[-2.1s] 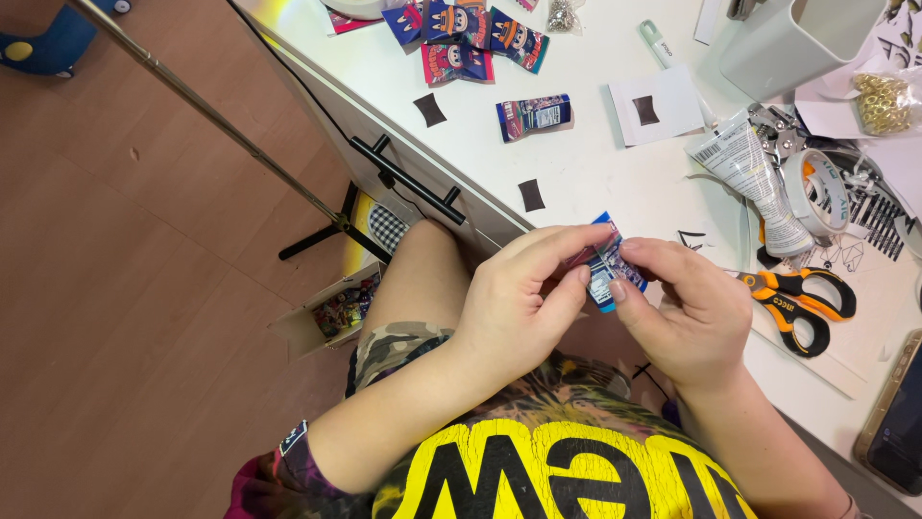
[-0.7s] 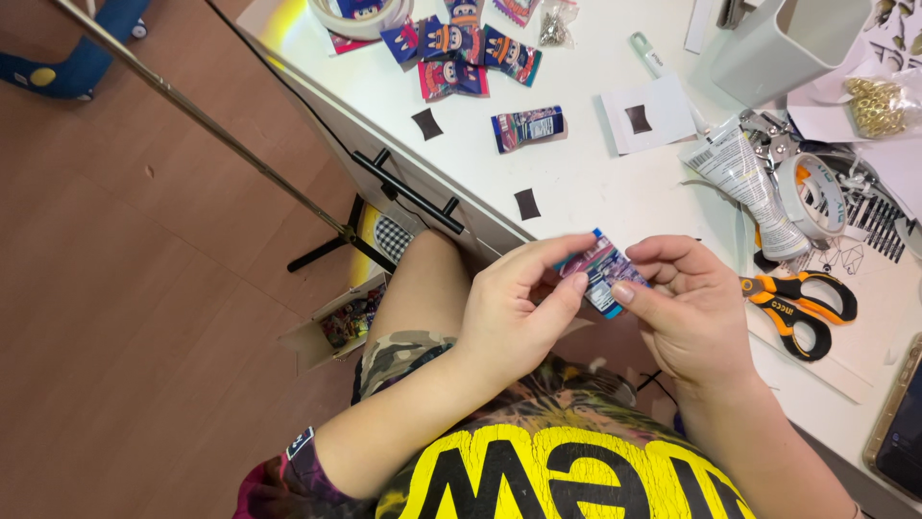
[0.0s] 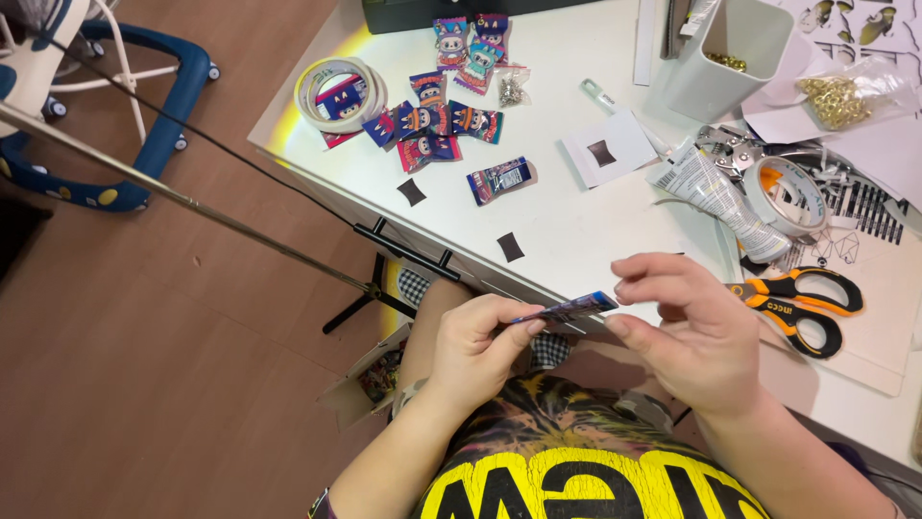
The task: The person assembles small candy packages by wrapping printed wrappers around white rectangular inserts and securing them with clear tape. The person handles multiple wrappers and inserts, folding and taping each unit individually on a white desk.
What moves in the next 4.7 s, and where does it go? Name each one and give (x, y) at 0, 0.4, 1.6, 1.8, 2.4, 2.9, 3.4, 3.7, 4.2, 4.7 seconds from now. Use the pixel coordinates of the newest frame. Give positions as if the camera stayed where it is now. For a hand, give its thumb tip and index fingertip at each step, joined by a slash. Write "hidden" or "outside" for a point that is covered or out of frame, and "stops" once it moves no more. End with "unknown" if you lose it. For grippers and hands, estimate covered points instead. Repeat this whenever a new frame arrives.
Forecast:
blue printed candy wrapper: (568, 308) (577, 325) (614, 372) (616, 387) (598, 372) (603, 378) (621, 338) (617, 340) (594, 374) (608, 392)
left hand: (540, 324)/(545, 320) (542, 334)/(547, 321) (564, 377)/(576, 353) (561, 374)/(573, 361) (573, 413)/(593, 330) (594, 409)/(598, 355) (574, 350)/(569, 346) (570, 346)/(570, 331) (556, 353)/(554, 343) (561, 364)/(567, 354)
right hand: (610, 324)/(622, 287) (611, 332)/(628, 327) (627, 393)/(622, 369) (634, 412)/(626, 388) (616, 394)/(623, 372) (599, 411)/(610, 355) (618, 348)/(604, 334) (605, 354)/(599, 336) (601, 414)/(627, 404) (624, 376)/(616, 362)

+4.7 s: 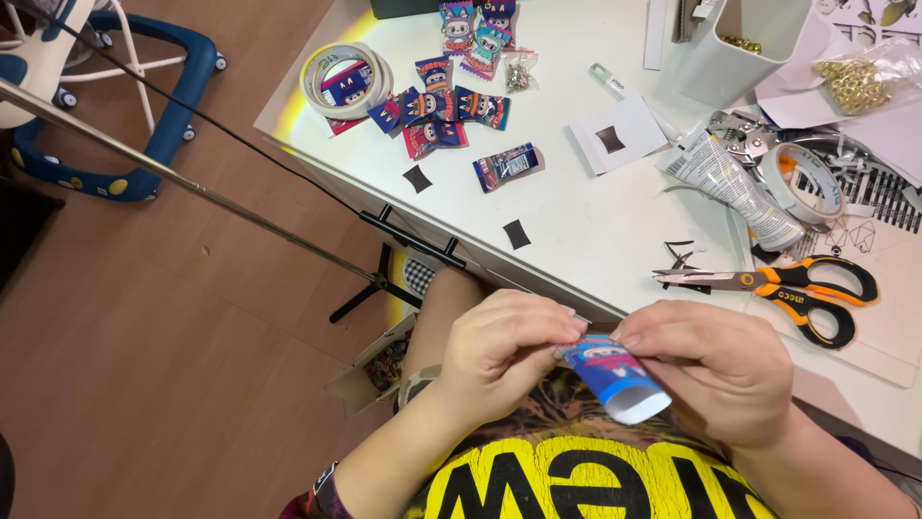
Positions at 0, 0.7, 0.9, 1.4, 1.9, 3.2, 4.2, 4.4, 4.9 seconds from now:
blue printed candy wrapper: (615, 376) (601, 404) (599, 398) (604, 386) (615, 416) (605, 324) (619, 346) (611, 353) (624, 399)
left hand: (567, 349)/(574, 338) (570, 374)/(583, 381) (570, 369)/(577, 371) (576, 370)/(578, 365) (577, 357)/(579, 362) (563, 329)/(561, 341) (568, 361)/(562, 336) (557, 360)/(559, 346) (550, 385)/(569, 368)
right hand: (632, 360)/(624, 347) (569, 425)/(577, 352) (578, 404)/(581, 350) (581, 395)/(586, 345) (593, 400)/(591, 369) (642, 393)/(680, 319) (597, 371)/(581, 350) (590, 377)/(575, 347) (623, 428)/(615, 379)

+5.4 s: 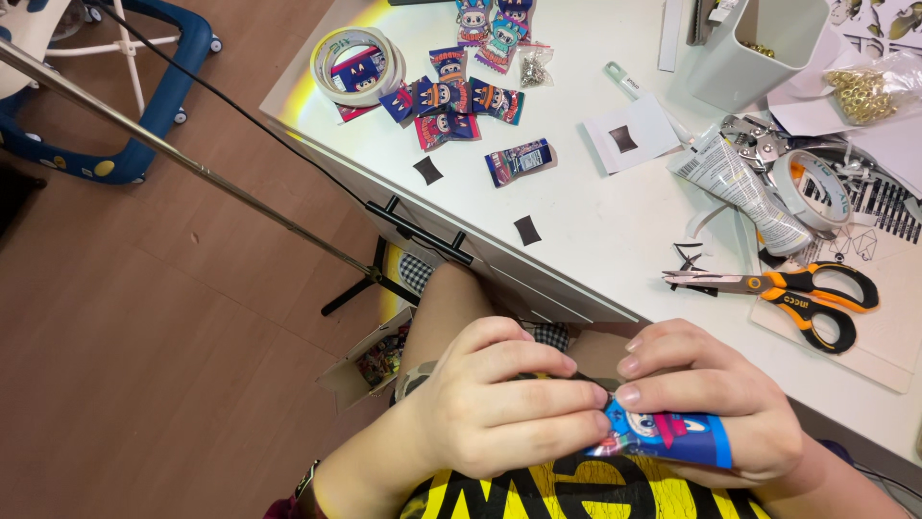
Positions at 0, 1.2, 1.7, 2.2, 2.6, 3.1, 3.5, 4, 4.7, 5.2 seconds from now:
blue printed candy wrapper: (660, 435) (620, 320) (621, 320) (589, 326) (592, 380) (599, 359) (579, 327) (605, 223) (594, 220) (594, 220)
left hand: (578, 423)/(594, 423) (586, 345)/(585, 346) (577, 344)/(578, 350) (555, 325)/(560, 340) (573, 348)/(575, 356) (569, 337)/(573, 340) (550, 322)/(550, 313) (495, 276)/(499, 267) (500, 275)/(494, 277) (514, 259)/(507, 242)
right hand: (642, 460)/(646, 427) (636, 345)/(609, 313) (633, 333)/(607, 318) (629, 366)/(660, 297) (586, 408)/(604, 341) (599, 399)/(620, 357) (603, 348)/(613, 347) (605, 242)/(615, 247) (717, 220)/(722, 220) (784, 247)/(795, 246)

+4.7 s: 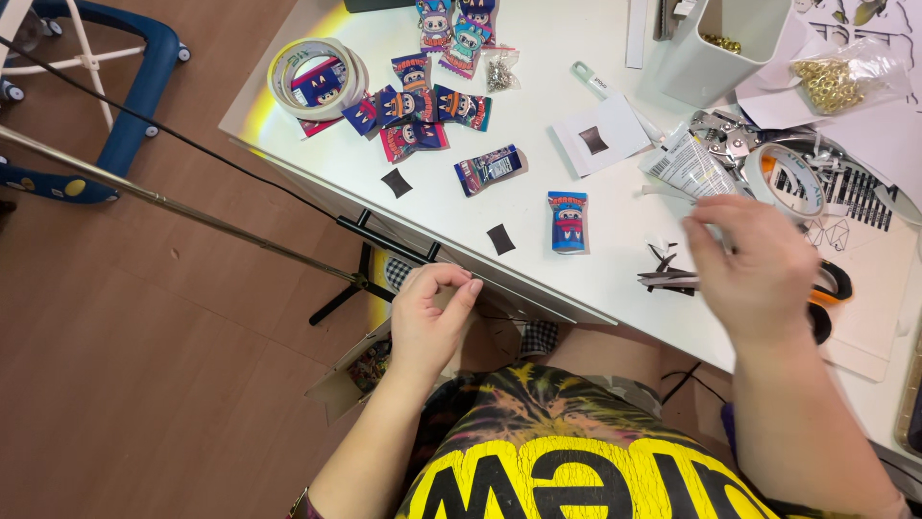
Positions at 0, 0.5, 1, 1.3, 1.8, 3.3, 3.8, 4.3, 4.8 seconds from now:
small black concave insert: (500, 238) (500, 238) (500, 238) (502, 238) (505, 238) (559, 300) (572, 280) (577, 289) (582, 304)
roll of white tape: (785, 180) (785, 180) (785, 180) (789, 165) (838, 150) (670, 250) (667, 272) (691, 279) (677, 273)
left hand: (476, 284)/(470, 286) (490, 266)/(483, 249) (507, 253)/(483, 219) (506, 257)/(498, 243) (517, 266)/(501, 257) (550, 288)/(559, 289) (556, 277)/(556, 260) (561, 295)/(578, 272) (570, 308)/(591, 285)
right hand: (691, 217)/(696, 216) (761, 239)/(771, 238) (799, 200)/(801, 195) (744, 161)/(755, 184) (817, 164)/(822, 175) (606, 281)/(609, 265) (581, 297)/(611, 286) (601, 295)/(630, 288) (600, 301)/(622, 294)

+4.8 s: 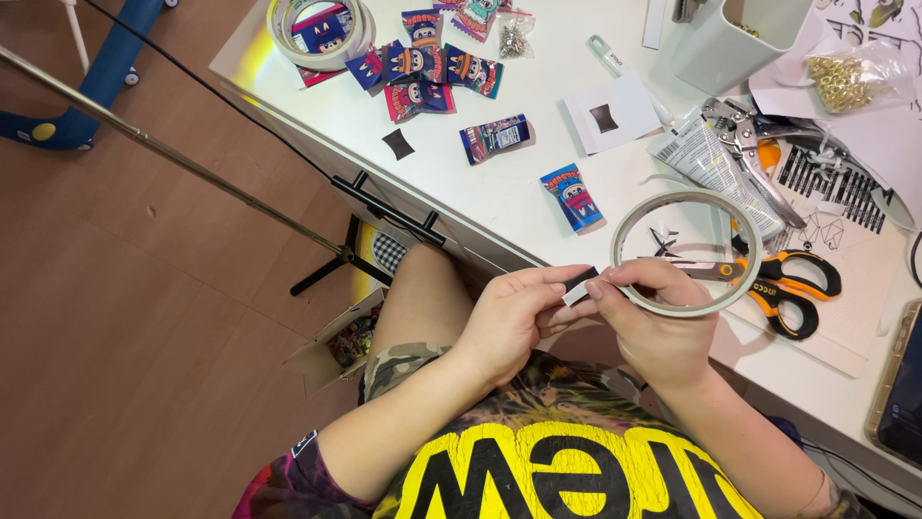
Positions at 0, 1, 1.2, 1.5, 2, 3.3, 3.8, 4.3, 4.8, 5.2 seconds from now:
small black concave insert: (579, 284) (581, 284) (576, 285) (582, 288) (572, 283) (526, 238) (582, 275) (573, 277) (560, 242) (560, 251)
roll of white tape: (686, 252) (693, 270) (690, 273) (697, 258) (669, 261) (774, 198) stops
left hand: (565, 288)/(588, 267) (575, 297)/(582, 269) (571, 296)/(577, 271) (575, 296)/(583, 272) (581, 284)/(580, 274) (529, 251)/(526, 232) (598, 281)/(602, 296) (559, 268)/(568, 274) (540, 251)/(544, 259) (553, 262)/(553, 267)
right hand: (598, 282)/(621, 276) (592, 277)/(606, 285) (592, 282)/(609, 285) (604, 277)/(620, 272) (591, 281)/(605, 266) (717, 218)/(756, 227) (599, 257)/(598, 306) (587, 248)/(595, 292) (564, 259)/(559, 259) (569, 266)/(563, 266)

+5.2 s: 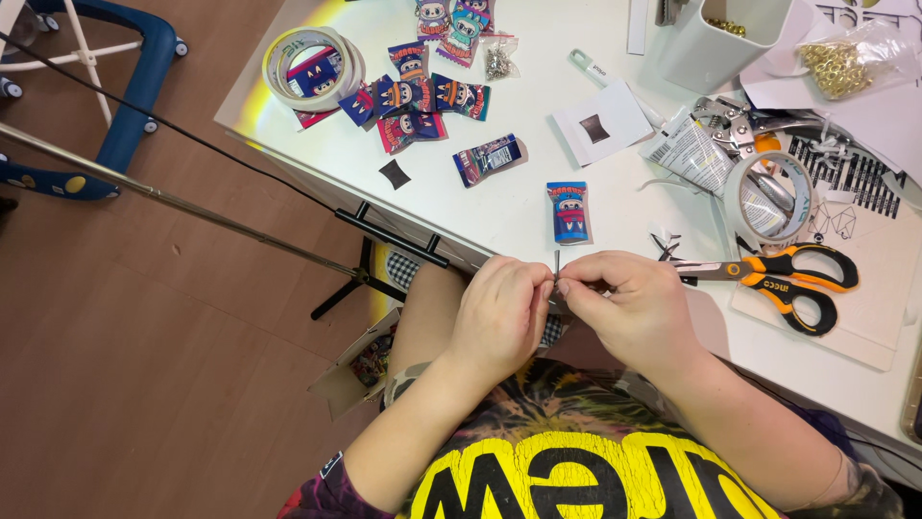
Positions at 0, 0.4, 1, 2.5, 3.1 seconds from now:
blue printed candy wrapper: (569, 212) (569, 212) (569, 212) (569, 212) (596, 198)
small black concave insert: (556, 268) (556, 270) (563, 273) (636, 279) (691, 252)
left hand: (549, 280)/(551, 284) (551, 284)/(555, 289) (560, 286)/(564, 291) (608, 255)/(593, 271) (576, 179)/(592, 169)
right hand: (567, 281)/(561, 282) (575, 288)/(562, 286) (580, 292)/(569, 290) (657, 277)/(657, 276) (713, 253)/(725, 248)

